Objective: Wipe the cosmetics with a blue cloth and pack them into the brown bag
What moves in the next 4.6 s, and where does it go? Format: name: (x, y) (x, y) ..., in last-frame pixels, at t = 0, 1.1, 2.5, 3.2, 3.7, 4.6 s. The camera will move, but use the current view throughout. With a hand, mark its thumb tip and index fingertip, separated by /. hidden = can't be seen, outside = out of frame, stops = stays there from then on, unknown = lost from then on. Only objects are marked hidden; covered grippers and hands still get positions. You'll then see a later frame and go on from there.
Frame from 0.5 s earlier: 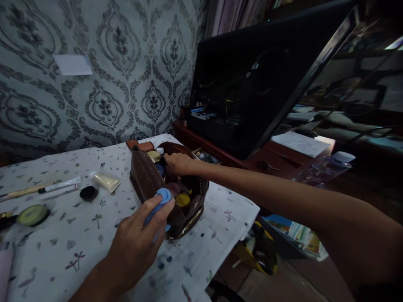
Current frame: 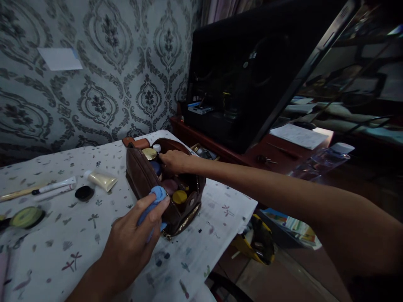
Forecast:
blue cloth: (157, 196) (157, 196) (158, 195) (150, 201) (83, 236) (76, 197)
left hand: (154, 216)/(168, 198) (154, 217)/(168, 199) (154, 217)/(168, 199) (148, 227)/(161, 205) (83, 254)/(97, 237) (73, 209)/(85, 191)
right hand: (165, 169)/(163, 162) (165, 171)/(163, 164) (169, 163)/(168, 162) (171, 175)/(173, 180) (95, 278)/(96, 287) (76, 246)/(81, 252)

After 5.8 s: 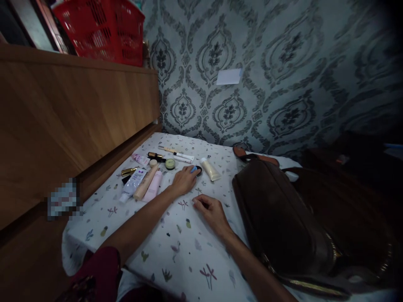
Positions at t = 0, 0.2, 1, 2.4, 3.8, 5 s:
blue cloth: (193, 169) (195, 170) (155, 173) (136, 180) (156, 197) (167, 191)
foundation bottle with black cap: (127, 179) (127, 179) (127, 179) (127, 179) (127, 179) (197, 202)
long beige tube: (146, 182) (146, 182) (146, 182) (146, 182) (146, 202) (142, 185)
pink tube with silver cap: (153, 186) (153, 186) (153, 186) (153, 186) (186, 217) (150, 191)
clear printed tube with white cap: (133, 184) (133, 184) (133, 184) (126, 190) (132, 183) (132, 183)
left hand: (195, 178)/(200, 170) (195, 178)/(201, 172) (162, 162)/(159, 158) (147, 173)/(143, 170) (180, 223)/(189, 212) (197, 199)/(197, 196)
right hand: (194, 199)/(194, 206) (194, 199)/(194, 206) (194, 200)/(194, 207) (194, 203)/(191, 206) (187, 190)/(186, 189) (193, 206)/(193, 201)

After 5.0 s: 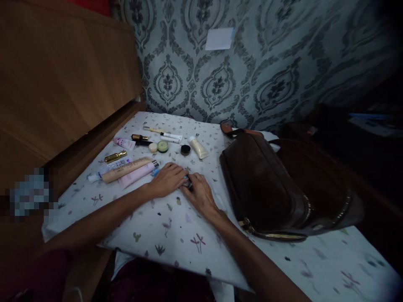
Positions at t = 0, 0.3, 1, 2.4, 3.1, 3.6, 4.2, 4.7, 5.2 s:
blue cloth: (156, 173) (177, 167) (171, 178) (170, 178) (177, 167) (174, 184) (178, 179) (197, 192) (182, 178)
foundation bottle with black cap: (187, 180) (182, 180) (186, 178) (185, 182) (184, 185) (195, 174) (188, 186) (197, 175) (193, 184)
left hand: (186, 178)/(186, 175) (179, 166)/(180, 167) (177, 162)/(174, 168) (178, 165)/(178, 171) (183, 174)/(180, 153) (197, 201)/(210, 193) (174, 168)/(180, 165) (193, 196)/(205, 191) (179, 174)/(187, 165)
right hand: (183, 185)/(183, 180) (185, 185)/(184, 179) (194, 174)/(188, 179) (187, 180)/(184, 184) (190, 176)/(184, 177) (200, 172)/(195, 176) (191, 176)/(190, 178) (200, 169)/(196, 176) (194, 174)/(192, 176)

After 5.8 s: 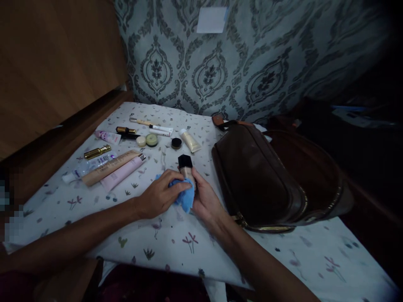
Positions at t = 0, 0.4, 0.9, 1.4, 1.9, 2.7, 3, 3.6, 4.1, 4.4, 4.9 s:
blue cloth: (184, 195) (168, 176) (177, 198) (170, 205) (169, 208) (191, 210) (211, 212) (292, 222) (291, 218) (286, 210) (261, 199)
foundation bottle with black cap: (186, 170) (181, 183) (199, 167) (193, 169) (191, 173) (227, 178) (255, 181) (398, 165) (349, 195) (334, 195) (326, 202)
brown leather bag: (274, 176) (274, 176) (274, 176) (274, 176) (274, 176) (274, 176) (274, 176) (276, 178) (266, 172) (264, 169) (262, 171)
left hand: (180, 190)/(192, 187) (167, 166)/(174, 160) (185, 185)/(188, 180) (186, 190)/(185, 190) (186, 193)/(184, 189) (206, 190)/(199, 182) (229, 194)/(217, 183) (275, 198)/(314, 197) (277, 215)/(319, 223) (285, 225)/(316, 218) (280, 230)/(306, 223)
right hand: (188, 164)/(183, 171) (181, 170)/(179, 174) (199, 159)/(201, 160) (183, 176)/(189, 163) (179, 182)/(182, 169) (213, 179)/(229, 157) (251, 184)/(265, 154) outside (343, 206)/(320, 177) (329, 204)/(308, 179) (333, 215)/(317, 197)

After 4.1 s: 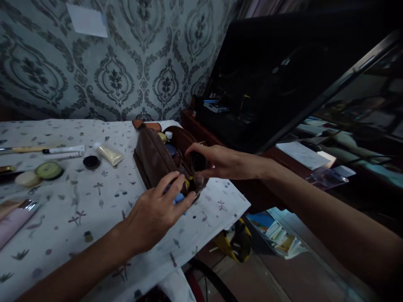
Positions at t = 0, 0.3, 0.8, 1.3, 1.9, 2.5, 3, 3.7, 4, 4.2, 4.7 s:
blue cloth: (179, 196) (176, 192) (163, 190) stops
foundation bottle with black cap: (198, 166) (195, 168) (198, 172) (195, 176) hidden hidden hidden hidden hidden hidden hidden
left hand: (171, 199)/(192, 192) (176, 204)/(190, 189) (177, 209)/(189, 194) (181, 205)/(190, 195) (184, 208)/(188, 195) (183, 206)/(187, 193) (181, 205)/(187, 193) (180, 208)/(187, 194) stops
right hand: (197, 175)/(186, 159) (194, 175)/(182, 162) (202, 179)/(193, 171) (197, 183)/(194, 175) (186, 163)/(189, 165) (181, 156)/(179, 153) unknown

